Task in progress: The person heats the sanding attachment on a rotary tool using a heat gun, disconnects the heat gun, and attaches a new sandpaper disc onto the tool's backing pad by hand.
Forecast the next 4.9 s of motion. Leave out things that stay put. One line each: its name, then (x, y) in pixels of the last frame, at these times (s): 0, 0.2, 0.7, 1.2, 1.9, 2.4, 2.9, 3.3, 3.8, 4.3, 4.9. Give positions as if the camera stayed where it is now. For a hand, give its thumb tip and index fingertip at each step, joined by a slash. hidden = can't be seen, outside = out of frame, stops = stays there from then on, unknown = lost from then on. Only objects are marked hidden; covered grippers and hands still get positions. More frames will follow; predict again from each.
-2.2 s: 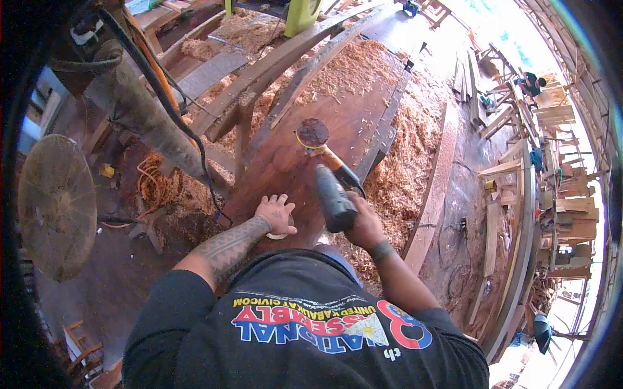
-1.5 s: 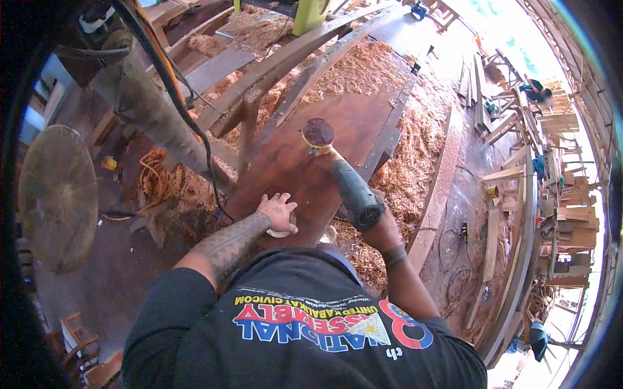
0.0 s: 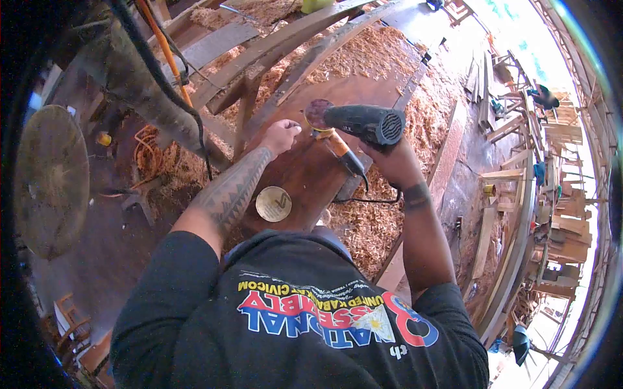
dark grey heat gun: (365, 124) (369, 132) (368, 134) (378, 130) (361, 88) (375, 102) (370, 94) (376, 110) (331, 148) (312, 137) (307, 137)
round tan sandpaper disc: (274, 204) (274, 204) (274, 204) (274, 204) (274, 204) (274, 204) (278, 191) (285, 159) stops
left hand: (299, 127)/(299, 129) (300, 128)/(298, 130) (308, 114)/(306, 120) (305, 105)/(307, 110) (296, 114)/(298, 117) (272, 212)/(277, 179) (271, 209)/(273, 173) (282, 178)/(278, 141) (273, 177)/(264, 146) (263, 177)/(253, 147) (260, 179)/(245, 150)
right hand: (361, 146)/(367, 130) (365, 152)/(370, 136) (362, 155)/(369, 140) (371, 153)/(377, 136) (360, 114)/(363, 99) (378, 127)/(379, 112) (370, 119)/(371, 100) (377, 137)/(381, 119) (337, 178)/(336, 156) (329, 158)/(321, 148) (317, 158)/(313, 148)

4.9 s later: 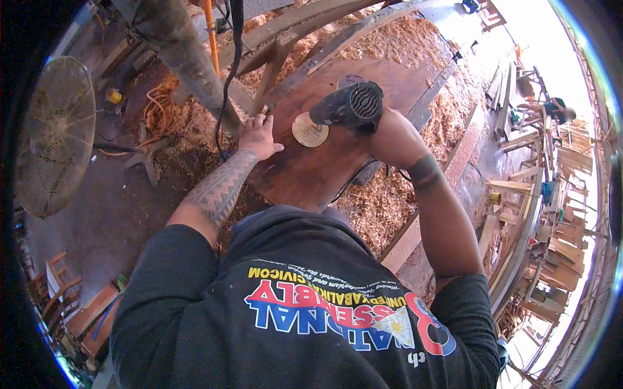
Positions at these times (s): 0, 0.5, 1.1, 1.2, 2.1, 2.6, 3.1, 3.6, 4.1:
dark grey heat gun: (349, 107) (335, 107) (358, 114) (361, 118) (355, 122) (332, 112) (330, 113) (348, 103) (350, 103)
left hand: (280, 147)/(269, 115) (282, 147)/(269, 115) (282, 147)/(270, 115) (281, 147)/(270, 115) (277, 144)/(270, 139) (264, 148)/(262, 123) (263, 149)/(262, 122) (264, 150)/(262, 122) (265, 153)/(241, 126)
right hand: (356, 131)/(352, 120) (340, 132)/(341, 120) (364, 136)/(363, 127) (367, 140)/(365, 127) (361, 145)/(361, 132) (340, 136)/(339, 123) (337, 137)/(334, 123) (354, 126)/(355, 114) (358, 127)/(360, 114)

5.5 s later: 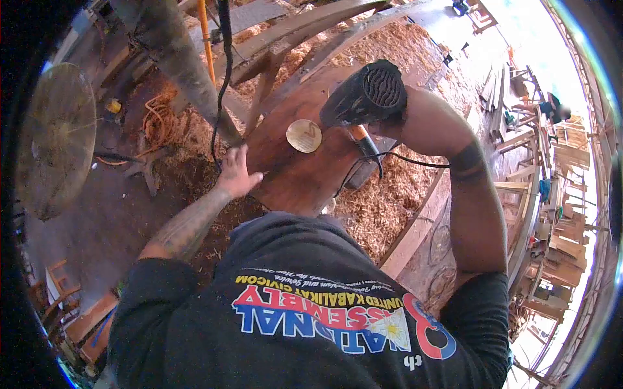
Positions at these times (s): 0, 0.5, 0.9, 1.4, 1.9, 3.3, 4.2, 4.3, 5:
dark grey heat gun: (365, 97) (352, 96) (367, 77) (385, 60) (375, 57) (404, 78) (400, 100) (397, 100) (382, 87)
left hand: (260, 175)/(241, 145) (208, 306)/(211, 297) (209, 310)/(212, 307) (218, 304)/(227, 294) (221, 300)/(230, 290) (216, 292)/(226, 283) stops
right hand: (374, 132)/(370, 103) (360, 129)/(354, 105) (376, 107)/(374, 87) (394, 83)/(395, 70) (381, 83)/(385, 70) (407, 103)/(406, 83) (398, 122)/(401, 105) (394, 121)/(397, 107) (381, 108)/(383, 91)

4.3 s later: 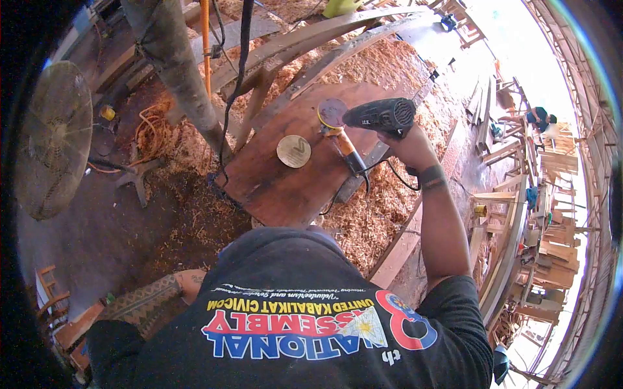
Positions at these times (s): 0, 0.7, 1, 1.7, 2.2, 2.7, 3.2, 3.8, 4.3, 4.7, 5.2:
dark grey heat gun: (383, 116) (369, 103) (364, 96) (371, 85) (382, 99) (363, 129) (321, 134) (307, 139) (308, 133) (318, 129) (330, 142)
right hand: (380, 136)/(383, 122) (367, 123)/(369, 107) (365, 115)/(367, 102) (369, 103)/(374, 91) (383, 120)/(385, 107) (363, 150)/(364, 134) (322, 153)/(322, 136) (311, 158)/(312, 138) (308, 152)/(309, 135) (317, 149)/(319, 134) (331, 161)/(332, 146)

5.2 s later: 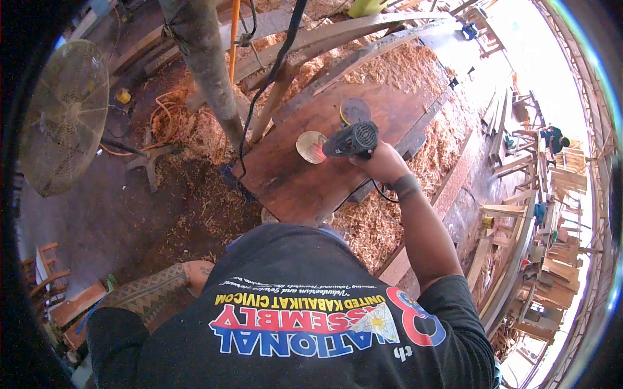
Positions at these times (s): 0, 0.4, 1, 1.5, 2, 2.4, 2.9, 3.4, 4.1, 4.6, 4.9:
dark grey heat gun: (352, 141) (349, 145) (337, 135) (350, 131) (366, 136) (379, 141) (364, 129) (378, 143) (390, 136) (415, 115) (418, 125)
right hand: (353, 160)/(355, 145) (349, 164)/(353, 141) (339, 156)/(339, 138) (353, 154)/(354, 138) (365, 156)/(368, 143) (379, 163)/(382, 147) (363, 151)/(365, 138) (378, 162)/(379, 147) (386, 155)/(390, 142) (407, 135)/(412, 122) (414, 145)/(416, 137)

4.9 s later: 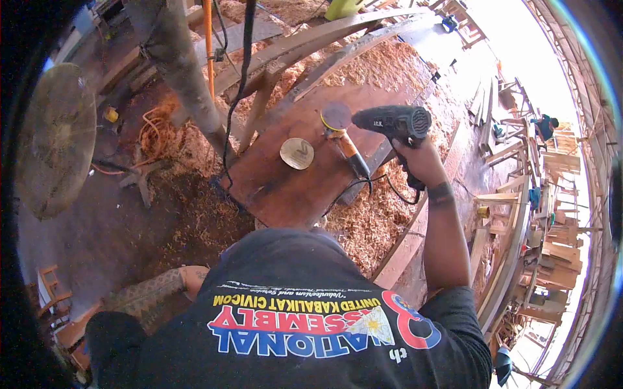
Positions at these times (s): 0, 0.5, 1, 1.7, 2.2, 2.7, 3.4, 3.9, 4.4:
dark grey heat gun: (394, 123) (357, 153) (343, 155) (319, 142) (380, 171) (357, 195) (260, 188) (233, 259) (233, 259)
black power cord with plug: (241, 83) (241, 83) (241, 83) (241, 83) (241, 83) (241, 83) (241, 83) (241, 83) (362, 44)
left hand: (209, 302)/(223, 290) (207, 300)/(223, 287) (210, 297)/(223, 285) (208, 305)/(223, 291) (212, 302)/(226, 290) (213, 300)/(226, 290) (190, 271)/(182, 257) unknown
right hand: (394, 143)/(396, 134) (364, 176)/(362, 164) (347, 178)/(342, 165) (323, 158)/(322, 147) (388, 196)/(382, 184) (360, 232)/(353, 205) (276, 217)/(273, 187) outside (383, 69)/(371, 103)

